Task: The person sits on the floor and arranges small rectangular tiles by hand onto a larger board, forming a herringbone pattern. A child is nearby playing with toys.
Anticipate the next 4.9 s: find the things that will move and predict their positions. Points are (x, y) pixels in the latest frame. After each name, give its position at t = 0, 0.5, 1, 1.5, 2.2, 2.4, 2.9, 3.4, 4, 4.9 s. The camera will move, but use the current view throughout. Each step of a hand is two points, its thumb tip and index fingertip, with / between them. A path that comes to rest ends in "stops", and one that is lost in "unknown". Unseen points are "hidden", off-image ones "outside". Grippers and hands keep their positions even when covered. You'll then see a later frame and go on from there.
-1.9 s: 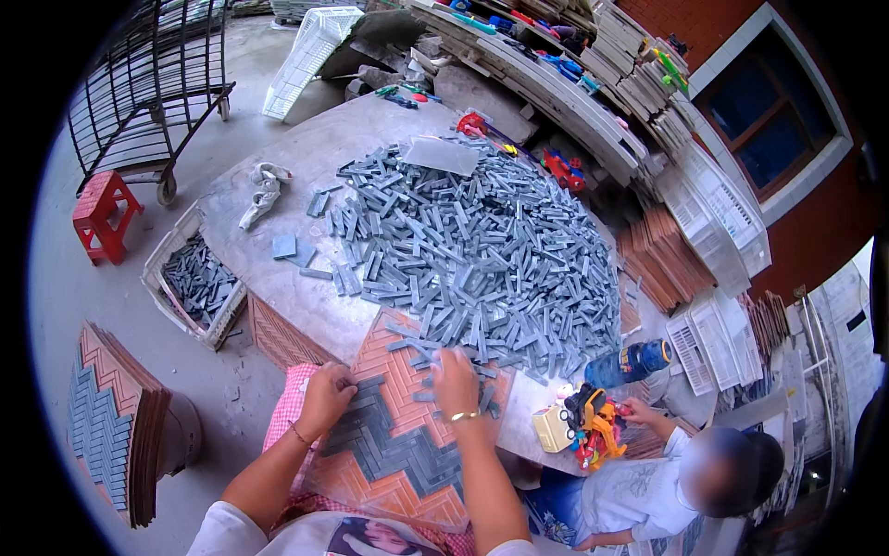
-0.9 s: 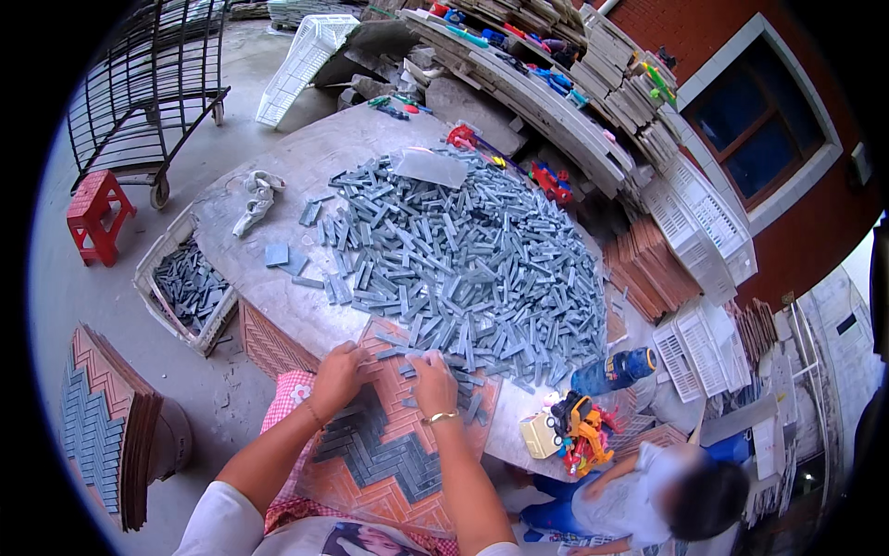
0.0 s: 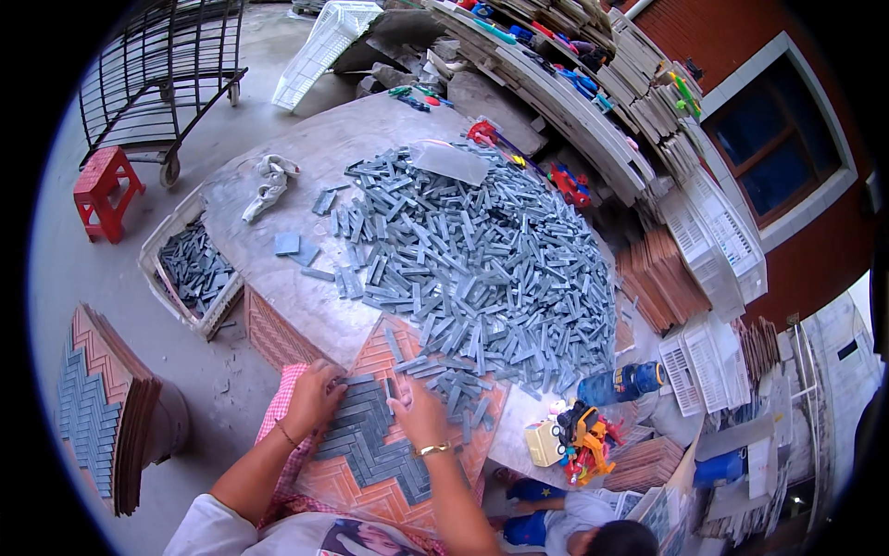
small grey rectangular tile: (410, 364) (410, 364) (410, 364) (405, 364) (394, 388) (393, 386) (395, 383) (394, 383) hidden hidden
right hand: (390, 399)/(403, 390) (390, 407)/(397, 398) (390, 402)/(392, 390) (416, 365)/(412, 353) (392, 400)/(403, 388) (396, 397)/(402, 386) (390, 392)/(401, 382) (401, 387)/(403, 382) (400, 364)/(406, 355) (419, 350)/(415, 341)

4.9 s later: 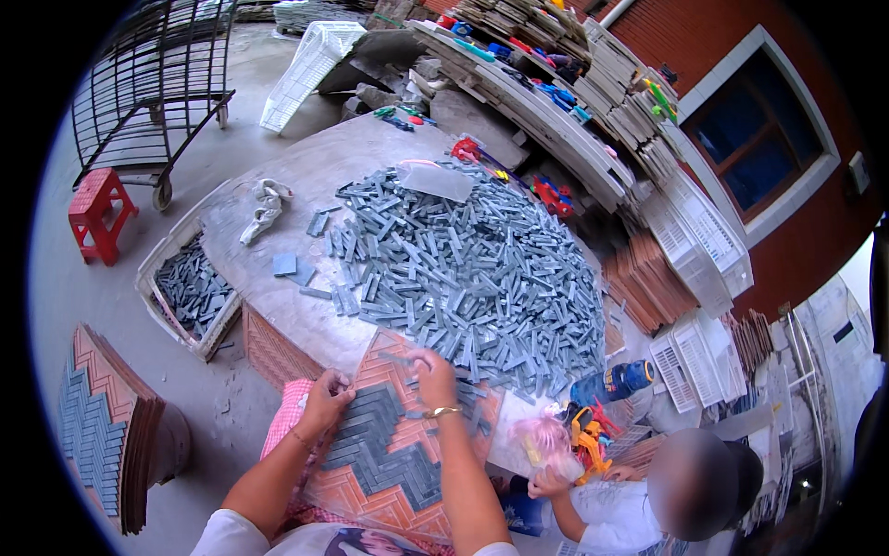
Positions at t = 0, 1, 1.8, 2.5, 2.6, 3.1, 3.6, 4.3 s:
small grey rectangular tile: hidden hidden (414, 417) hidden hidden hidden (412, 437) (436, 423)
left hand: (353, 393)/(345, 384) (384, 432)/(391, 422) (351, 382)/(348, 376) (391, 414)/(394, 402) (391, 413)/(396, 403) (378, 456)/(389, 450) (359, 469)/(369, 452) (393, 442)/(395, 407)
right hand: (416, 362)/(411, 353) (400, 430)/(403, 418) (440, 475)/(444, 469) (437, 471)/(440, 466) (437, 473)/(440, 468) (401, 471)/(407, 456) (415, 446)/(420, 435) (440, 431)/(445, 422)

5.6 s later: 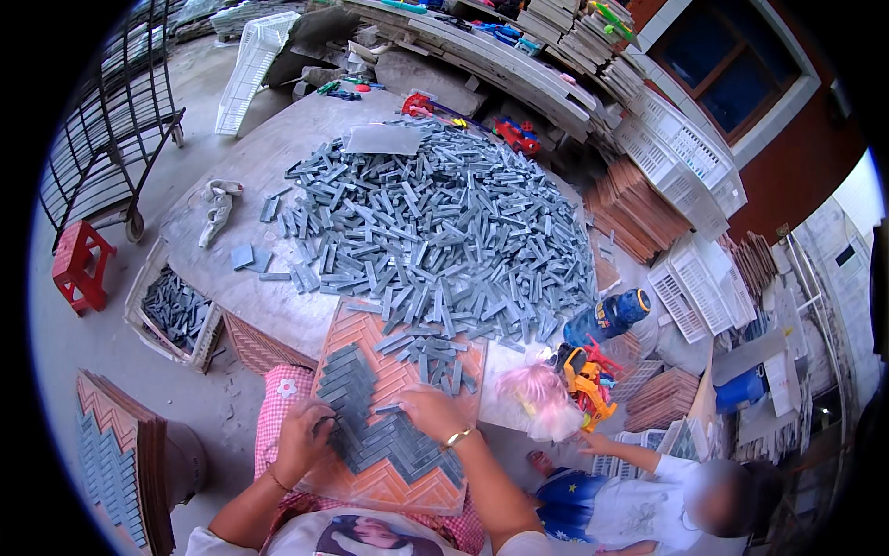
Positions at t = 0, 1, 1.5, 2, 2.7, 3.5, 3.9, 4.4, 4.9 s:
small grey rectangular tile: hidden hidden hidden hidden hidden (368, 387) (378, 411) (395, 404) (396, 388)
left hand: (328, 424)/(328, 416) (363, 429)/(367, 422) (362, 420)/(366, 413) (369, 413)/(370, 410) (361, 402)/(361, 393) (357, 381)/(358, 366) (366, 421)/(368, 425) (357, 419)/(366, 404) (353, 433)/(358, 417)
right hand: (402, 406)/(398, 398) (426, 397)/(423, 392) (394, 396)/(392, 388) (425, 380)/(433, 377) (399, 379)/(406, 364) (386, 392)/(389, 387) (394, 404)/(386, 396) (415, 403)/(412, 395) (405, 375)/(408, 376)

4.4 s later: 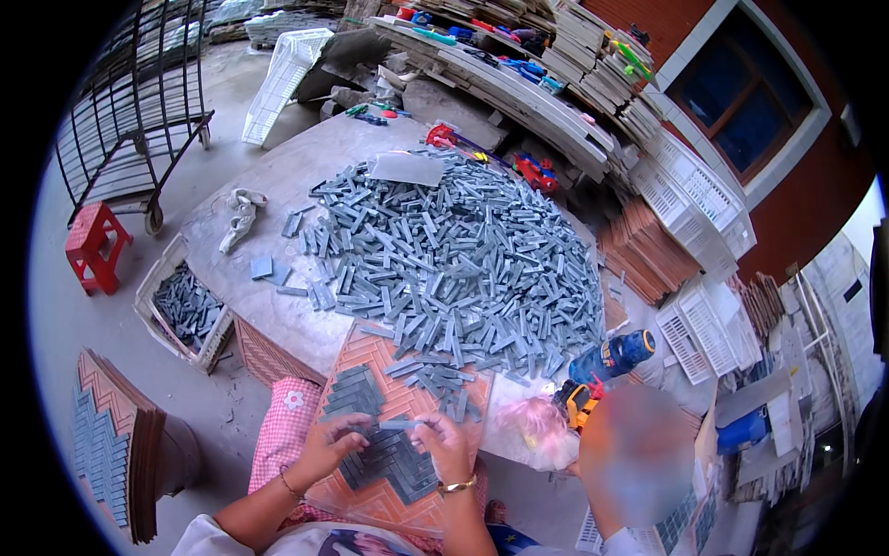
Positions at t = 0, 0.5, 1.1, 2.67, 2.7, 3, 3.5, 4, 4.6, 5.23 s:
left hand: (359, 436)/(369, 423) (353, 450)/(360, 435) (379, 455)/(379, 415) unknown
right hand: (418, 426)/(415, 419) (409, 399)/(412, 400) (412, 396)/(416, 395) (415, 394)/(410, 383) (415, 392)/(409, 382) (417, 400)/(412, 395) (418, 397)/(416, 390) (416, 397)/(413, 391) (457, 411)/(460, 410) (441, 428)/(447, 419)

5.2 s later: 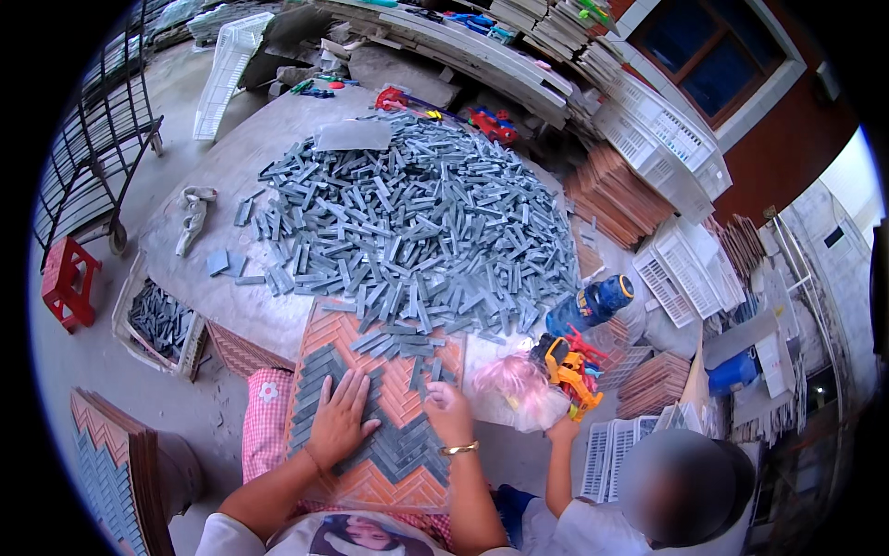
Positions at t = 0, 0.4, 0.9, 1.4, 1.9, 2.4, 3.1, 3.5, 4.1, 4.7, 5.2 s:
small grey rectangular tile: (428, 395) (391, 402) (390, 408) hidden hidden hidden hidden hidden hidden hidden hidden
small grey rectangular tile: (417, 373) (417, 373) (417, 373) (416, 374) (397, 406) hidden hidden hidden hidden hidden hidden
small grey rectangular tile: (436, 371) (436, 371) (436, 371) (436, 371) (436, 371) (434, 371) (398, 395) hidden hidden hidden hidden
small grey rectangular tile: hidden hidden hidden hidden hidden hidden (435, 370) (436, 370) (420, 411) (414, 406) hidden
right hand: (421, 398)/(425, 388) (398, 411)/(398, 400) (397, 411)/(397, 405) (411, 392)/(421, 386) (401, 413)/(407, 405) (431, 386)/(441, 381) (404, 401)/(405, 391) (445, 379)/(448, 363) (436, 412)/(431, 397) (437, 397)/(444, 387) (445, 394)/(443, 387)

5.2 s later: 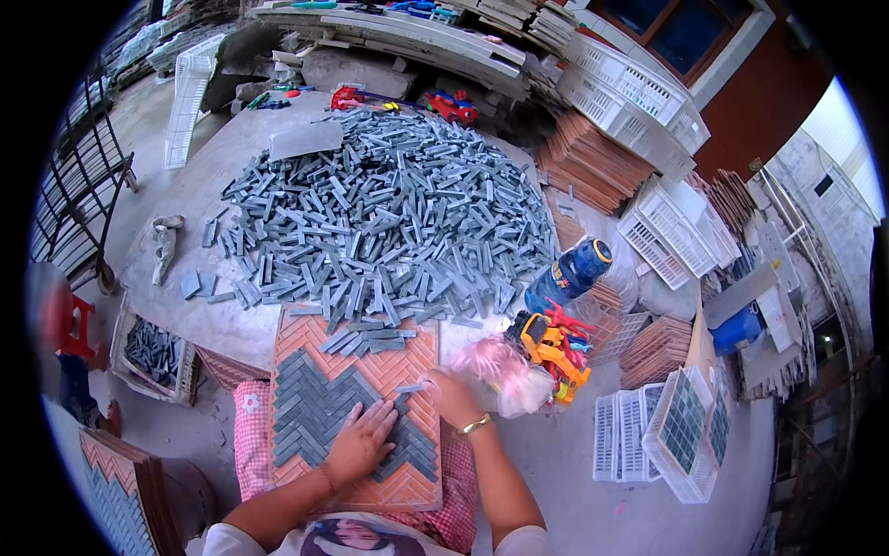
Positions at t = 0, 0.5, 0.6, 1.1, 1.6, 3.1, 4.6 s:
small grey rectangular tile: (411, 388) (402, 386) (403, 390) (397, 389) (382, 400) hidden hidden
left hand: (391, 448)/(393, 413) (389, 447)/(391, 413) (388, 447)/(391, 414) (388, 446)/(389, 413) (380, 415)/(380, 407) (397, 444)/(389, 402) (403, 431)/(388, 388)
right hand: (426, 386)/(423, 379) (411, 370)/(410, 367) (409, 370)/(410, 367) (401, 368)/(406, 367) (394, 383)/(390, 379) (414, 391)/(405, 381) (400, 374)/(399, 369)

